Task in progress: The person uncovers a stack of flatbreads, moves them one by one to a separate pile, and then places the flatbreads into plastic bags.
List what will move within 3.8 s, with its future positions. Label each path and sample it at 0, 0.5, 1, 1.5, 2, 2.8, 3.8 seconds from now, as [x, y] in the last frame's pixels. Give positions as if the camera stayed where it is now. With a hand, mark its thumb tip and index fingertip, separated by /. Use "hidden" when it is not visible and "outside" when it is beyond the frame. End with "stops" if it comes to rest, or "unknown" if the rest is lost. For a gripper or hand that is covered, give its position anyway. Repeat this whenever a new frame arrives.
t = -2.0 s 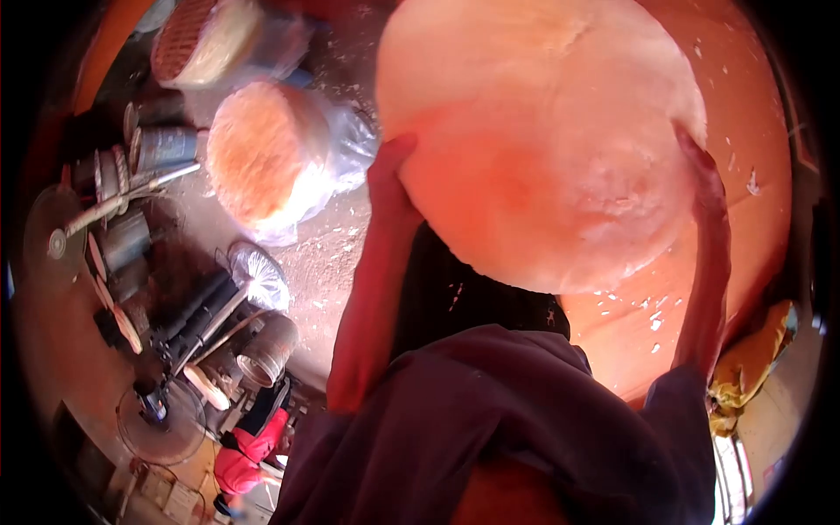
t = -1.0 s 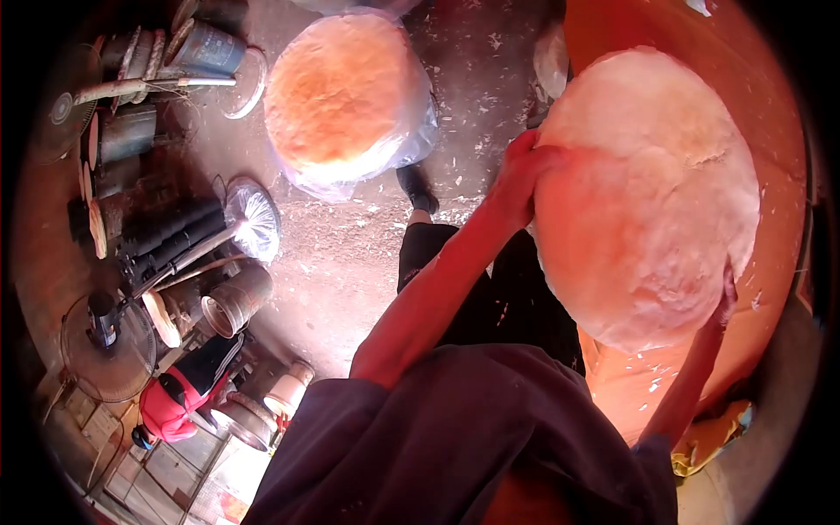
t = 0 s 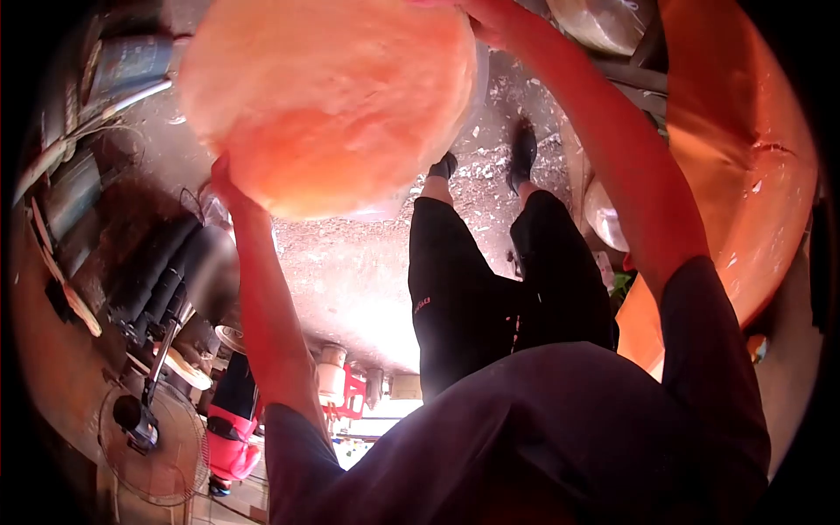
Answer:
large round flatbread bunch: [328, 92] [326, 76] [316, 80] [319, 76] [326, 63] [319, 70] [330, 70]
large clear plastic bag: [381, 157] [381, 157] [406, 84] [400, 77] stops
left hand: [228, 151]/[244, 132] [218, 163]/[232, 142] [247, 174]/[256, 157] [272, 174]/[282, 158] [264, 159]/[282, 135] [256, 167]/[267, 148] [267, 184]/[267, 172]
right hand: outside outside [488, 41]/[485, 57] outside outside outside outside

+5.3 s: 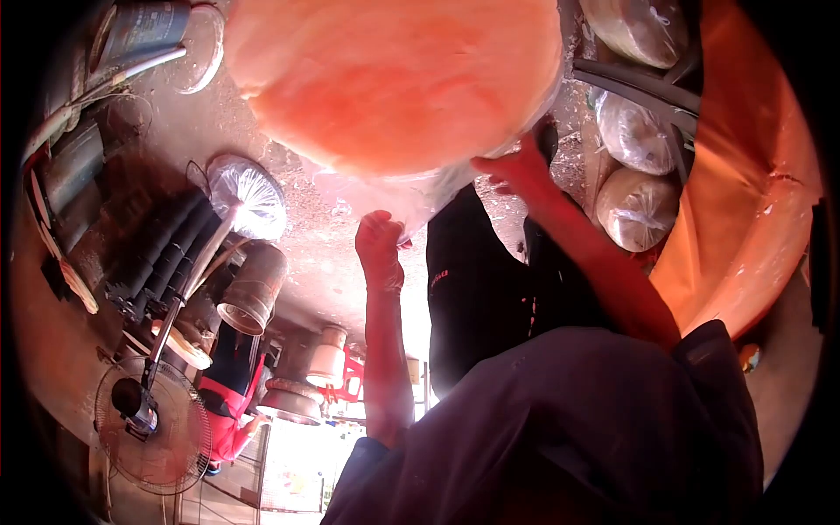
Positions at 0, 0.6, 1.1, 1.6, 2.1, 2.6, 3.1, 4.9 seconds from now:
large clear plastic bag: [400, 131] [408, 111] [408, 83] [412, 26] [391, 44] [393, 46] [374, 40] [348, 51]
left hand: [393, 222]/[386, 215] [431, 186]/[414, 180] [338, 198]/[302, 203] [312, 181]/[309, 170] [285, 155]/[277, 156] [270, 141]/[272, 137] [240, 77]/[250, 83] [329, 215]/[305, 221]
right hand: [477, 158]/[506, 135] [452, 182]/[461, 167] [553, 59]/[565, 33] outside outside outside outside outside

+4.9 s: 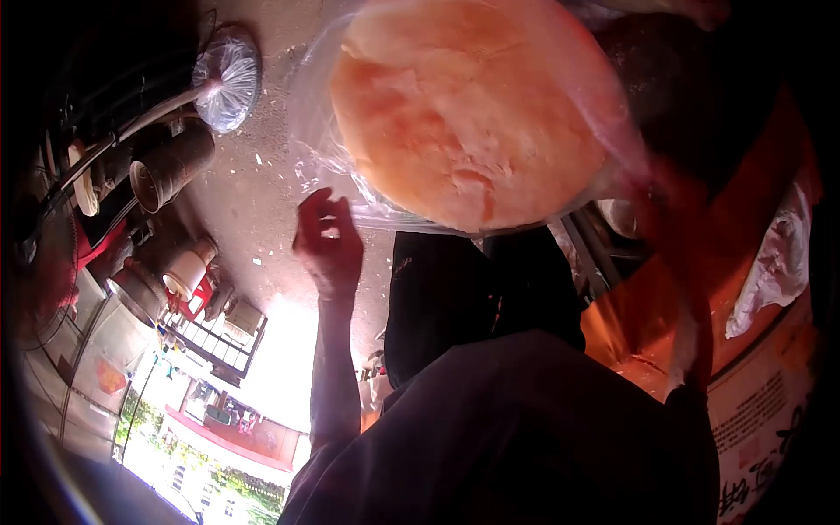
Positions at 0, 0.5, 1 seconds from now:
left hand: [338, 199]/[318, 189] [358, 215]/[366, 215] [420, 234]/[424, 218]
right hand: [632, 173]/[641, 166] [596, 160]/[588, 143] [586, 150]/[588, 139]

